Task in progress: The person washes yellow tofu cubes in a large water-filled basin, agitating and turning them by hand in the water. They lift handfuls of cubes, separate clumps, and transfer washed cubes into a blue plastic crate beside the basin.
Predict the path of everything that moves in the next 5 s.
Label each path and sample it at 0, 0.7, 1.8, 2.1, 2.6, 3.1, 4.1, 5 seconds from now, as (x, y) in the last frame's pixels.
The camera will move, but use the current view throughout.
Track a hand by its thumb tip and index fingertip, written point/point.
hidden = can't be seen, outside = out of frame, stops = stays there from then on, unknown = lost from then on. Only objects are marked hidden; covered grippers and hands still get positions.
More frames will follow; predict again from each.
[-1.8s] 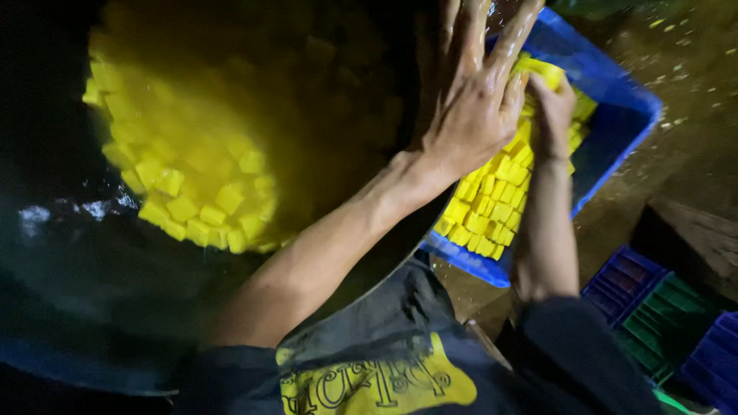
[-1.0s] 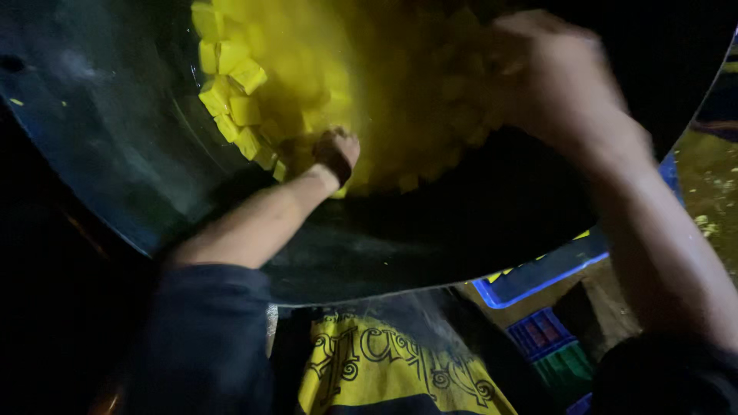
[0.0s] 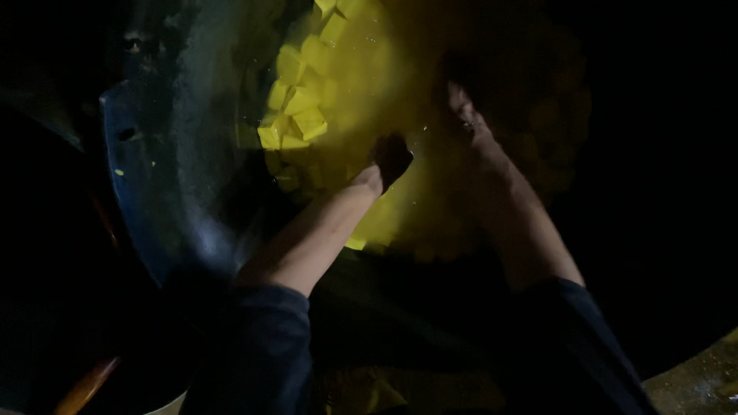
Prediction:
handful of yellow tofu cubes: hidden hidden (433, 77) (436, 68) (452, 68) (415, 72) (577, 113) (562, 281)
left hand: (412, 157)/(402, 129) (412, 152)/(406, 120) (393, 50)/(411, 35) (398, 33)/(415, 21) (432, 51)/(441, 25) (387, 43)/(408, 27) (642, 151)/(677, 61) (454, 340)/(499, 319)
right hand: (401, 89)/(421, 71) (450, 111)/(456, 99) (439, 96)/(433, 76) (471, 103)/(449, 65) (466, 57)/(464, 46) (431, 51)/(452, 27) (529, 206)/(618, 104) (548, 267)/(568, 278)

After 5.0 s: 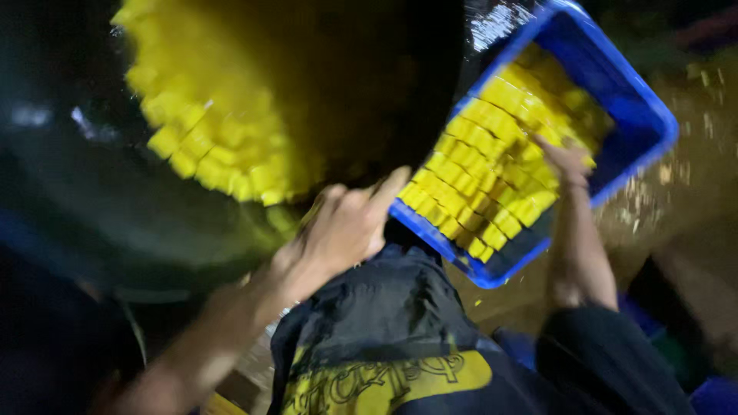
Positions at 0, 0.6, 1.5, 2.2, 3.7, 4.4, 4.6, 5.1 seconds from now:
handful of yellow tofu cubes: hidden hidden (258, 33) (213, 29) (201, 47) outside outside outside
left hand: (386, 210)/(413, 161) (312, 143)/(317, 130) (266, 18)/(242, 5) (179, 10)/outside (171, 49)/(176, 22) outside outside outside
right hand: (530, 123)/(569, 124) (327, 104)/(316, 72) (308, 18)/(315, 0) outside (206, 17)/outside outside outside (492, 67)/outside

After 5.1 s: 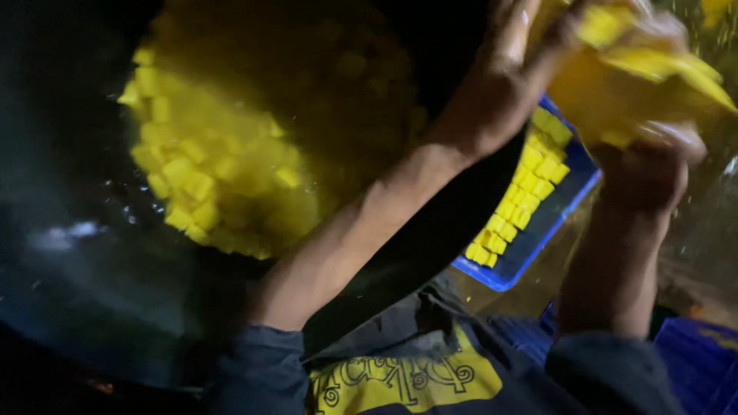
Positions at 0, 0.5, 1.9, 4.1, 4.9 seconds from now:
handful of yellow tofu cubes: (628, 71) (517, 124) hidden hidden hidden
left hand: (536, 56)/outside (547, 99)/(575, 34) (302, 177)/(310, 156) unknown
right hand: (565, 133)/(624, 34) (479, 106)/(504, 90) (330, 162)/(335, 159) (227, 196)/(217, 178) (224, 84)/(217, 58)

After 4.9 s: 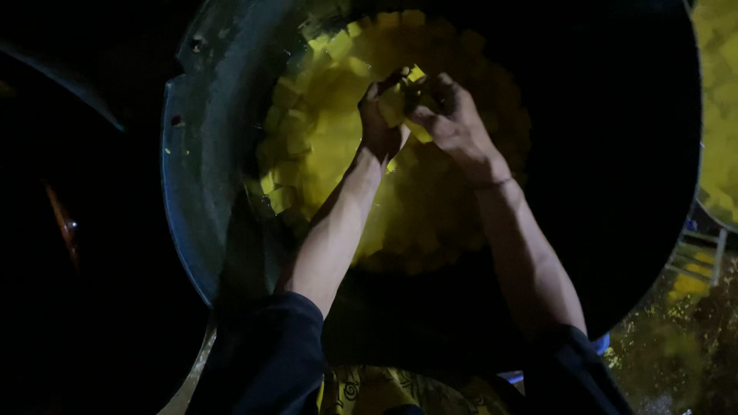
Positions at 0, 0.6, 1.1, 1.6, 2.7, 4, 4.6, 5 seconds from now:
handful of yellow tofu cubes: (405, 101) (655, 314) (527, 300) hidden hidden hidden hidden hidden
handful of yellow tofu cubes: hidden hidden hidden hidden hidden (388, 126) (372, 107) (370, 105)
left hand: (382, 77)/(404, 69) (643, 293)/(656, 248) (580, 289)/(623, 274) (441, 193)/(466, 169) (351, 177)/(359, 155) (364, 121)/(387, 116) (344, 106)/(359, 96) (355, 101)/(371, 87)
right hand: (411, 109)/(415, 84) (617, 320)/(647, 288) (525, 284)/(547, 304) (564, 312)/(582, 284) (395, 146)/(403, 130) (431, 112)/(443, 102) (437, 120)/(449, 111) (418, 117)/(416, 110)

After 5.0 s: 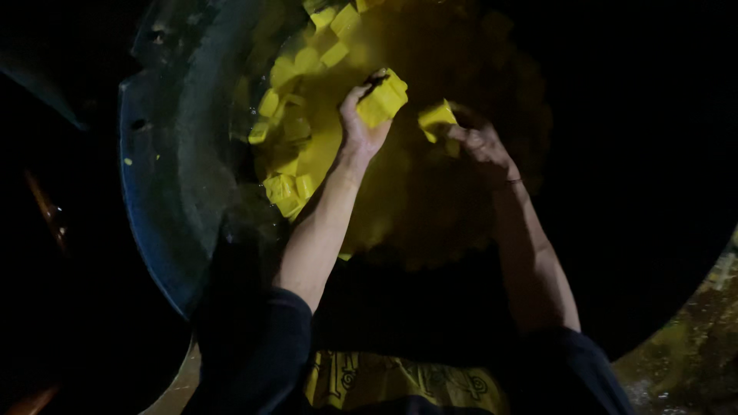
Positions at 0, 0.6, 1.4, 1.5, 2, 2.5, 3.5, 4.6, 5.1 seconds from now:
handful of yellow tofu cubes: (382, 99) (452, 129) (653, 329) (629, 334) hidden hidden hidden hidden hidden
handful of yellow tofu cubes: hidden hidden hidden hidden hidden hidden hidden (366, 97) (324, 57)
left hand: (365, 79)/(385, 64) (428, 47)/(456, 36) (613, 307)/(669, 287) (630, 304)/(688, 290) (428, 194)/(440, 168) (357, 200)/(356, 193) (323, 126)/(314, 118) (320, 92)/(360, 74) (278, 41)/(316, 25)
right hand: (437, 107)/(435, 97) (448, 113)/(502, 35) (558, 248)/(586, 275) (537, 228)/(570, 249) (548, 294)/(588, 293) (387, 215)/(396, 196) (314, 27)/(316, 26) (397, 126)/(404, 106) (379, 115)/(399, 85)

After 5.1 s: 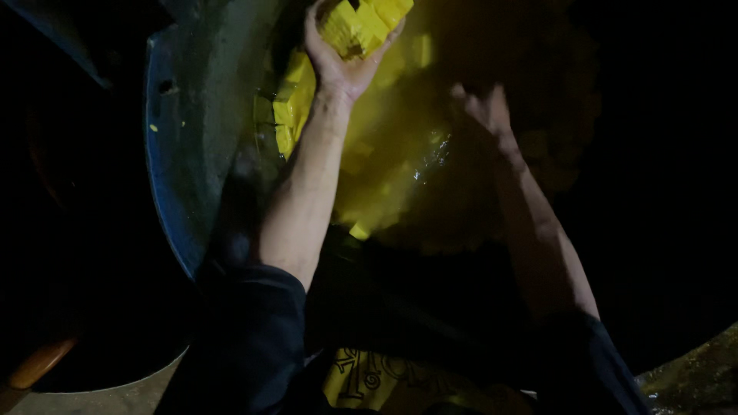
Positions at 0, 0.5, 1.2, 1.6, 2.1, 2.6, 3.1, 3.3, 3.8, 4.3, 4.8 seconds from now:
handful of yellow tofu cubes: (363, 22) (376, 41) (532, 59) outside (540, 311) hidden hidden hidden hidden hidden hidden
handful of yellow tofu cubes: hidden hidden hidden hidden hidden hidden hidden hidden hidden (382, 79) (433, 94)
left hand: (316, 1)/outside (346, 30)/(364, 9) (508, 1)/outside outside (623, 318)/(694, 305) (456, 171)/(466, 152) (392, 171)/(416, 153) (414, 163)/(412, 152) (381, 94)/(385, 77) (381, 56)/(379, 44) (413, 65)/(439, 56)
right hand: (420, 93)/(444, 60) (411, 56)/(418, 19) (493, 120)/outside outside (569, 270)/(590, 317) unknown

